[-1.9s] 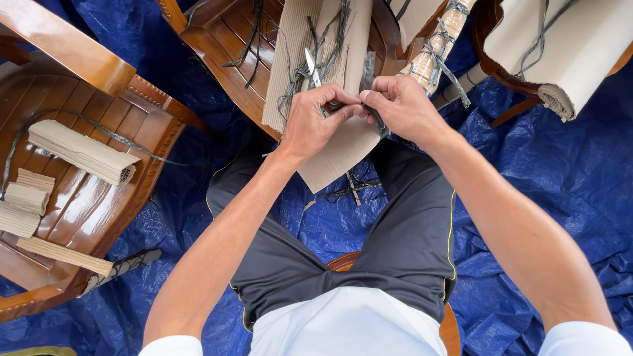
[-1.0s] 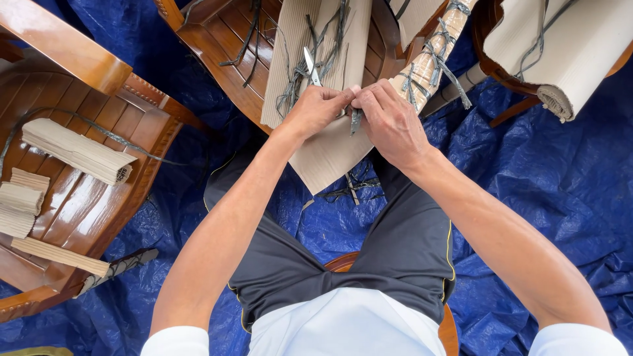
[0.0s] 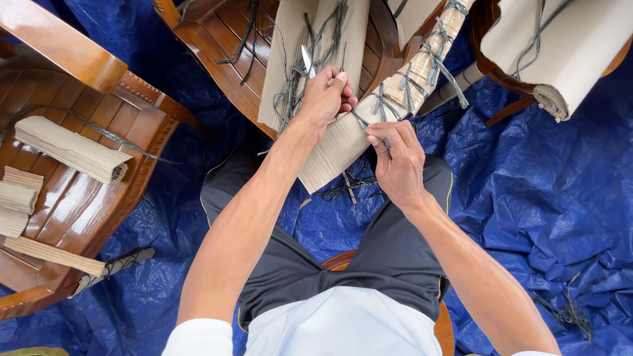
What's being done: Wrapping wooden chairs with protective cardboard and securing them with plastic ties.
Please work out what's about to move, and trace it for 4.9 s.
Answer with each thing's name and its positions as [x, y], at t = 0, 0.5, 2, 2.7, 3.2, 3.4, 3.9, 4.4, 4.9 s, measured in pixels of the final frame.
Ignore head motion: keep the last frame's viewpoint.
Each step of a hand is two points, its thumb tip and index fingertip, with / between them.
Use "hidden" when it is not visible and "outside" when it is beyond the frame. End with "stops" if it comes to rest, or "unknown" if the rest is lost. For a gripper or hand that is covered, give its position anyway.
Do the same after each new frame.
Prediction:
grey plastic tie: [360, 121] [366, 114] [357, 101] [362, 101] [356, 108] stops
left hand: [345, 75]/[348, 88] [360, 98]/[365, 96] [362, 99]/[354, 96] [359, 111]/[351, 113] [355, 110]/[357, 86] [355, 112]/[354, 87] [354, 109]/[344, 86] [356, 106]/[366, 101] [355, 111]/[356, 111]
right hand: [369, 139]/[373, 135] [374, 97]/[382, 97] [355, 100]/[357, 104] [359, 99]/[362, 114] [356, 106]/[358, 112] [356, 110]/[356, 112] [359, 111]/[365, 96] [361, 111]/[369, 106] [361, 113]/[372, 109]

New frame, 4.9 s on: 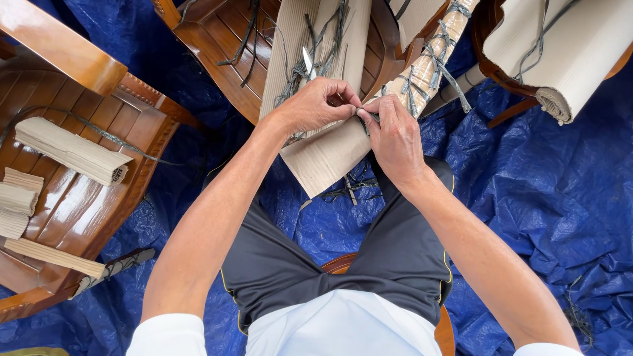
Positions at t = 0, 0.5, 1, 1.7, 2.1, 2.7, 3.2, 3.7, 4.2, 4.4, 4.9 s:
grey plastic tie: hidden hidden hidden hidden [301, 61] [383, 182] [396, 195] [359, 185] [358, 188] [359, 188] [351, 176]
corrugated cardboard wrap: [331, 154] [331, 154] [331, 154] [326, 144] [325, 147] [329, 150] [345, 145] [345, 138] [347, 139] stops
left hand: [355, 110]/[356, 110] [350, 107]/[349, 105] [336, 94]/[336, 91] [312, 108]/[311, 97] [300, 84]/[301, 70] [361, 202]/[359, 195] [354, 160]/[330, 116] [354, 151]/[329, 112] [350, 157]/[329, 121] [346, 159]/[329, 122] [347, 163]/[326, 117]
right hand: [361, 113]/[372, 109] [363, 128]/[371, 127] [361, 141]/[369, 137] [364, 153]/[372, 148] [363, 155]/[371, 150] [390, 201]/[380, 172] [404, 198]/[395, 195] [358, 162]/[351, 158] [356, 150]/[347, 134] [346, 147]/[342, 133] [347, 178]/[337, 176]

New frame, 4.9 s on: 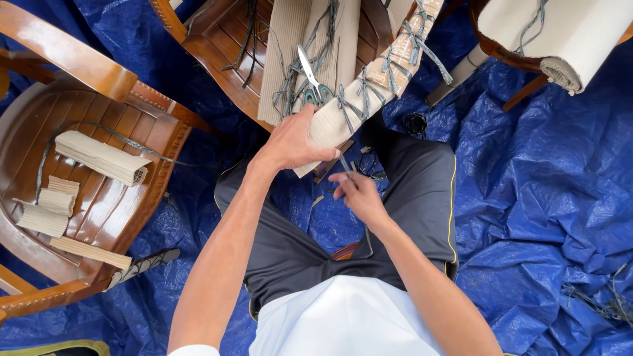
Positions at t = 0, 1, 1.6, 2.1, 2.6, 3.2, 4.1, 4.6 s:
grey plastic tie: [347, 170] [315, 201] [343, 195] [337, 165] [351, 147] [331, 117] [349, 112] [320, 101]
corrugated cardboard wrap: [326, 127] [327, 129] [328, 138] [314, 146] stops
left hand: [335, 155]/[316, 114] [337, 157]/[317, 118] [316, 107]/[304, 119] [317, 96]/[312, 98] [325, 104]/[324, 98] [337, 121]/[324, 121] [312, 96]/[313, 99] [319, 99]/[316, 94]
right hand: [343, 172]/[334, 172] [305, 186]/[304, 194] [338, 155]/[337, 160] [340, 157]/[335, 165] [365, 143]/[363, 158] [329, 98]/[338, 108] [339, 118]/[350, 121] [327, 100]/[322, 103]

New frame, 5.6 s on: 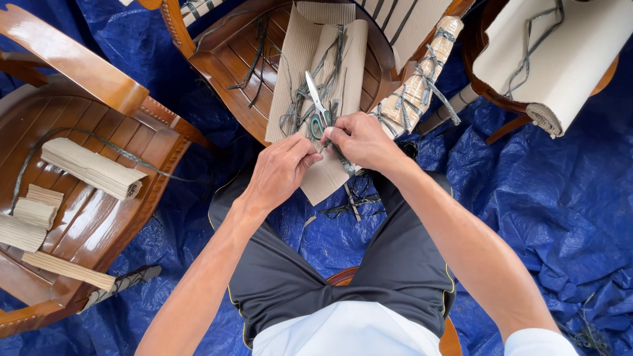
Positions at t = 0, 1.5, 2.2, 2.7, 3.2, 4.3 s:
left hand: [319, 155]/[309, 153] [337, 125]/[329, 145] [332, 127]/[334, 138] [331, 128]/[329, 133] [324, 125]/[322, 125] [325, 131]/[320, 134]
right hand: [330, 131]/[330, 141] [341, 143]/[339, 132] [342, 141]/[342, 135] [343, 141]/[341, 134] [345, 152]/[341, 145] [347, 166]/[339, 154]

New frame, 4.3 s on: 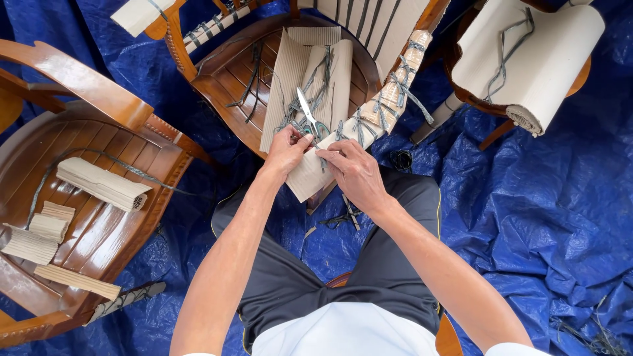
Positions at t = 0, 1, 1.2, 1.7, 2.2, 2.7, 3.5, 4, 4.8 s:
grey plastic tie: [319, 153] [317, 149] [314, 150] [310, 132] [316, 133] [316, 136] [312, 142] [309, 144] [317, 143]
left hand: [311, 135]/[307, 138] [304, 162]/[307, 154] [312, 156]/[309, 149] [320, 131]/[313, 128] [306, 142]/[308, 131] [307, 141]/[306, 135] [313, 139]/[310, 135] [314, 140]/[311, 135] [313, 143]/[301, 128]
right hand: [329, 163]/[319, 151] [317, 134]/[319, 141] [313, 135]/[316, 139] [319, 137]/[324, 139] [312, 134]/[320, 144] [317, 130]/[319, 136] [316, 133]/[318, 133] [319, 136]/[321, 133] [324, 139]/[328, 138]

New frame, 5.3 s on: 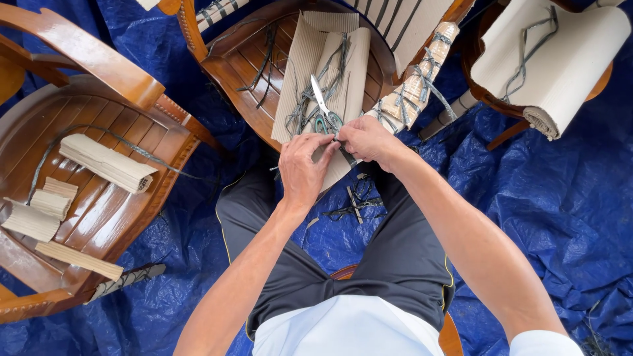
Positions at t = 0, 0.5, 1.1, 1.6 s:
right hand: [341, 134]/[341, 144] [340, 124]/[350, 131] [340, 122]/[349, 126] [343, 116]/[351, 122]

